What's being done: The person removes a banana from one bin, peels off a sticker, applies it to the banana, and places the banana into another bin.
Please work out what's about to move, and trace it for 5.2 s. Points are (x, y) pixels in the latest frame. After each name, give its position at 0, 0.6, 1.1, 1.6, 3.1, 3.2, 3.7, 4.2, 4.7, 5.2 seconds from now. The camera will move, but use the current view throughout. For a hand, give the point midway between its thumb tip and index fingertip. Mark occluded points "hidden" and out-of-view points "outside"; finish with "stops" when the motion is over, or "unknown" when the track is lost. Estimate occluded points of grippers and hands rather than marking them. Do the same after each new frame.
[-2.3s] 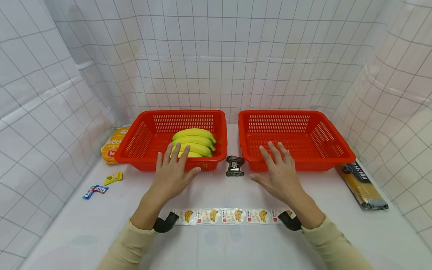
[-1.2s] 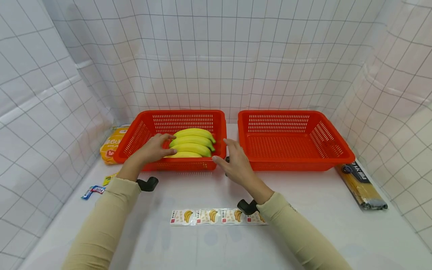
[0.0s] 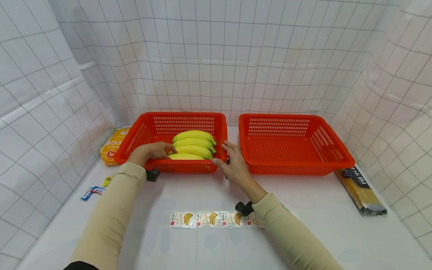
yellow banana: (186, 157) (186, 150) (175, 147) (190, 180) (227, 187) stops
left hand: (168, 157) (164, 150) (151, 150) (166, 183) (207, 183) (210, 185) (235, 212) (254, 220) stops
right hand: (211, 152) (211, 152) (211, 152) (211, 152) (215, 155) (218, 159) (250, 191) (277, 215) (277, 219) (278, 222)

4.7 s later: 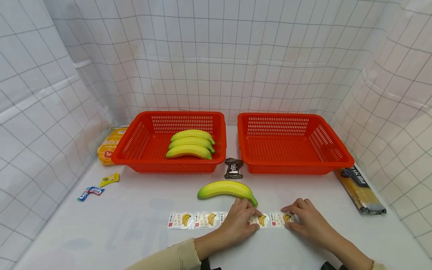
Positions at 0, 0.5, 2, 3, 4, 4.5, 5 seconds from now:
white sticker with banana picture: (281, 220) (282, 220) (288, 221) (237, 196) (227, 183) stops
left hand: (253, 220) (252, 221) (252, 222) (224, 195) (214, 183) (213, 186) (213, 187)
right hand: (276, 219) (277, 222) (287, 218) (238, 195) (225, 184) (227, 188) (227, 188)

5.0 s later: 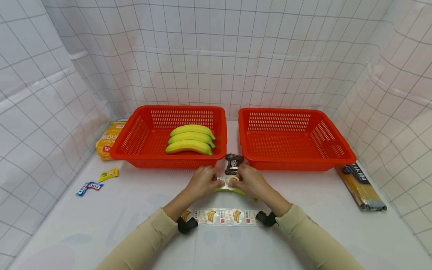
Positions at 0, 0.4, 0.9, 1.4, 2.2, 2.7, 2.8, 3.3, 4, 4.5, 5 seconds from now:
left hand: (213, 183) (214, 185) (211, 182) (216, 185) (214, 185) (218, 185) (220, 185) (215, 184) (207, 187) (200, 188) (200, 188)
right hand: (228, 184) (228, 186) (231, 181) (224, 186) (221, 185) (224, 185) (224, 185) (223, 185) (228, 186) (224, 185) (259, 181)

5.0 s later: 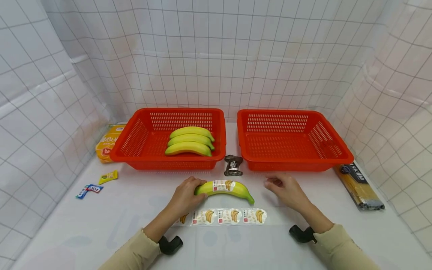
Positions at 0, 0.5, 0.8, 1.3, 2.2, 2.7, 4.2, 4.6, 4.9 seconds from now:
yellow banana: (225, 187) (225, 187) (225, 187) (231, 183) (284, 135) (281, 146) (279, 156) stops
white sticker with banana picture: (224, 185) (224, 185) (224, 186) (229, 181) (280, 133) (279, 145) (276, 155) stops
left hand: (200, 189) (200, 189) (200, 190) (205, 186) (256, 141) (257, 149) (261, 153) (253, 146) (226, 143)
right hand: (258, 182) (294, 164) (299, 159) (299, 159) (299, 161) (300, 160) (300, 161) (279, 170) (251, 166)

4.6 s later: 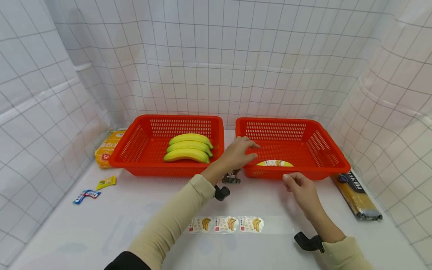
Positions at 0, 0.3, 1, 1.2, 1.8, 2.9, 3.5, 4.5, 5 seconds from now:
yellow banana: (187, 154) (187, 154) (187, 154) (187, 154) (187, 154) (186, 140) (186, 164) (227, 194) (228, 195)
left hand: (250, 153) (224, 149) (169, 147) (166, 147) (167, 152) (165, 142) (161, 168) (205, 196) (208, 195)
right hand: (276, 177) (248, 173) (211, 157) (208, 156) stops

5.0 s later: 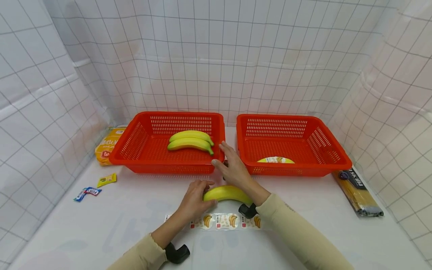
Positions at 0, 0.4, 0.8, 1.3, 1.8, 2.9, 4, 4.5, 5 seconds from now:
white sticker with banana picture: (252, 221) (252, 221) (252, 221) (252, 221) (252, 222) (256, 223) (233, 189) stops
left hand: (209, 192) (216, 198) (227, 214) (229, 220) (229, 222) (229, 222) (218, 192) stops
right hand: (210, 153) (228, 176) (245, 210) (248, 220) (249, 224) (256, 221) (232, 190) stops

